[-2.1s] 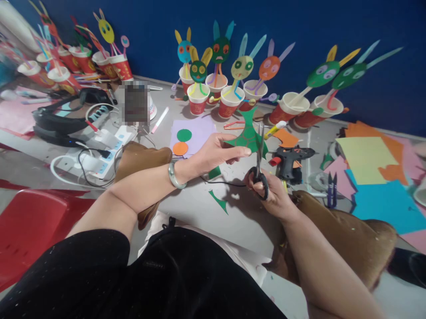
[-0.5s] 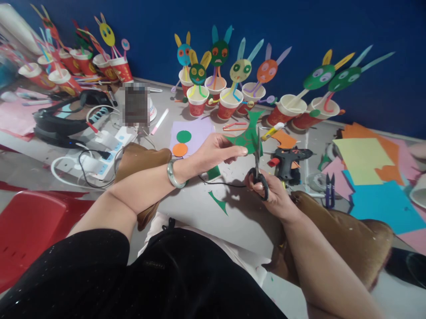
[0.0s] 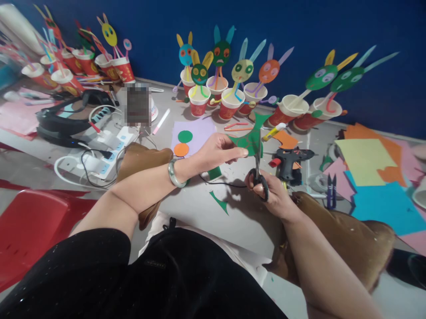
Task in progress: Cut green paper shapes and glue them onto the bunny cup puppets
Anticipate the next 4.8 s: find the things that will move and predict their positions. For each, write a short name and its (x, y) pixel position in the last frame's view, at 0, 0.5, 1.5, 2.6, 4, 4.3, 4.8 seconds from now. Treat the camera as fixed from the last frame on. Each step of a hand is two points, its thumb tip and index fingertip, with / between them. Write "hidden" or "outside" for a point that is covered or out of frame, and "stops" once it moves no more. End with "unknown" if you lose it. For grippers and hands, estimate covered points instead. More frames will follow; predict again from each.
green paper sheet with curved cutouts: (252, 139) (253, 138) (252, 140) (257, 142) (260, 145) stops

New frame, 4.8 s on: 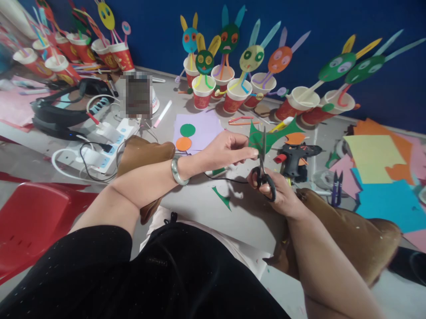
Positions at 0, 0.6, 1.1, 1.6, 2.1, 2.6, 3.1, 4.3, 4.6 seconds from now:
left hand: (271, 154)/(242, 160) (274, 153)/(237, 158) (275, 157)/(237, 159) (272, 158)/(238, 159) (271, 156)/(235, 157) (268, 158)/(236, 157) (258, 156)/(238, 159) (272, 156)/(236, 157) (273, 158)/(236, 157)

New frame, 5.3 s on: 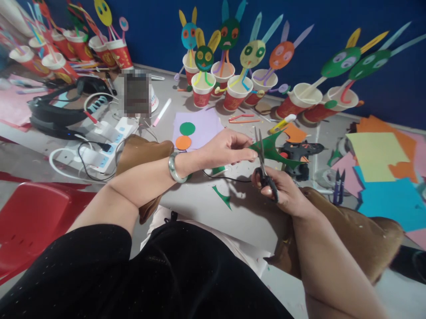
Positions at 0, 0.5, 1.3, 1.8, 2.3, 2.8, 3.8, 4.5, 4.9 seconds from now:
left hand: (258, 155)/(241, 159) (253, 154)/(238, 156) (272, 153)/(237, 154) (266, 155)/(236, 156) (269, 155)/(236, 155) (262, 153)/(233, 153) (270, 146)/(236, 150) (259, 146)/(236, 151) (255, 148)/(241, 155)

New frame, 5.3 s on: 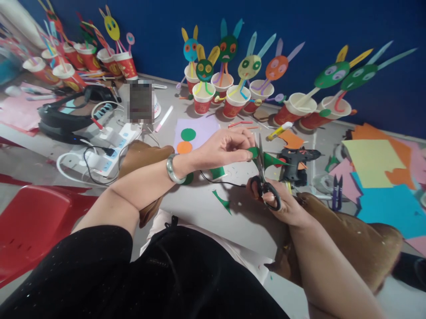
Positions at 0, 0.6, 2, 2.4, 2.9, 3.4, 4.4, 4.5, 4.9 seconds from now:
black-handled scissors: (262, 173) (261, 174) (290, 160) (269, 161) (291, 160) (287, 159) (257, 172) stops
green paper sheet with curved cutouts: (269, 159) (269, 161) (266, 163) (241, 175) stops
small green paper circle: hidden hidden (251, 151) (245, 144) (255, 171) (257, 172) (248, 154) stops
left hand: (252, 157)/(237, 160) (250, 158)/(235, 161) (251, 154)/(243, 160) (246, 142)/(239, 151) (266, 177)/(246, 172) (268, 179)/(250, 171) (247, 156)/(241, 153) stops
right hand: (263, 195)/(258, 198) (266, 198)/(261, 203) (256, 169)/(279, 176) (251, 169)/(271, 176) (256, 169)/(256, 173) (250, 172)/(259, 178) (256, 190)/(259, 193) stops

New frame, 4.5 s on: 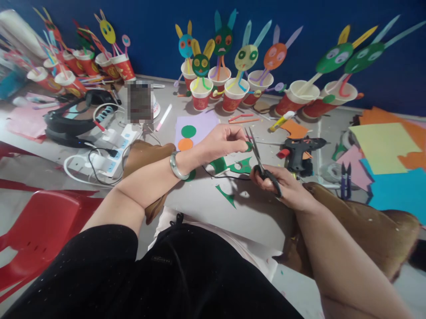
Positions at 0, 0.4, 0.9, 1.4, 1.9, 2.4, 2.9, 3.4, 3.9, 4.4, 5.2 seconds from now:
black-handled scissors: (260, 164) (259, 164) (259, 163) (262, 161) (261, 164) (262, 164) (262, 164) (264, 162) (262, 163) (261, 163) (288, 146)
small green paper circle: (249, 146) (249, 146) (249, 146) (249, 145) (249, 146) (248, 148) (247, 149) (253, 142) (251, 142) (250, 143) (219, 160)
left hand: (249, 148)/(241, 146) (249, 147)/(241, 146) (248, 147)/(241, 146) (248, 145)/(240, 147) (249, 146)/(241, 149) (247, 147)/(241, 149) (246, 148)/(241, 150) (257, 143)/(244, 145) (253, 142)/(243, 146) (251, 142)/(242, 147) (237, 139)/(220, 137)
right hand: (259, 181)/(264, 186) (256, 180)/(262, 185) (256, 180)/(261, 185) (259, 174)/(263, 184) (264, 177)/(264, 187) (265, 180)/(267, 188) (261, 180)/(266, 185) (268, 177)/(264, 187) (265, 178)/(262, 187) (262, 178)/(261, 186) (272, 158)/(271, 174)

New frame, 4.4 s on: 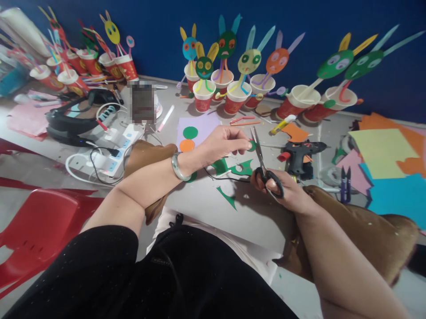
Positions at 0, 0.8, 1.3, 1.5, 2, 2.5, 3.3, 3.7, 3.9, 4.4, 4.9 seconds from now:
black-handled scissors: (263, 165) (290, 149) (258, 162) (260, 161) (254, 159) (254, 158) (295, 151) (295, 151) (298, 153) (268, 161) (267, 163)
green paper sheet with curved cutouts: (244, 168) (244, 168) (244, 168) (244, 168) (244, 168) (244, 168) (268, 154) (266, 157) (263, 152) (260, 141) (262, 145)
small green paper circle: (252, 145) (221, 161) (246, 141) (242, 143) (209, 187) stops
left hand: (253, 144)/(244, 149) (239, 141)/(222, 139) (243, 137)/(241, 143) (240, 140)/(239, 144) (207, 184)/(208, 186) (211, 183)/(212, 189) (244, 186)/(243, 188) (274, 168)/(255, 163) (267, 155)/(252, 153) (256, 141)/(246, 142) (263, 147)/(252, 146)
right hand: (264, 180)/(261, 189) (274, 161)/(272, 177) (248, 172)/(264, 168) (249, 169)/(266, 166) (249, 173)/(257, 168) (252, 171)/(260, 167) (261, 158)/(282, 161) (258, 164)/(277, 166) (259, 162)/(275, 165) (262, 177)/(258, 178) (264, 180)/(255, 181)

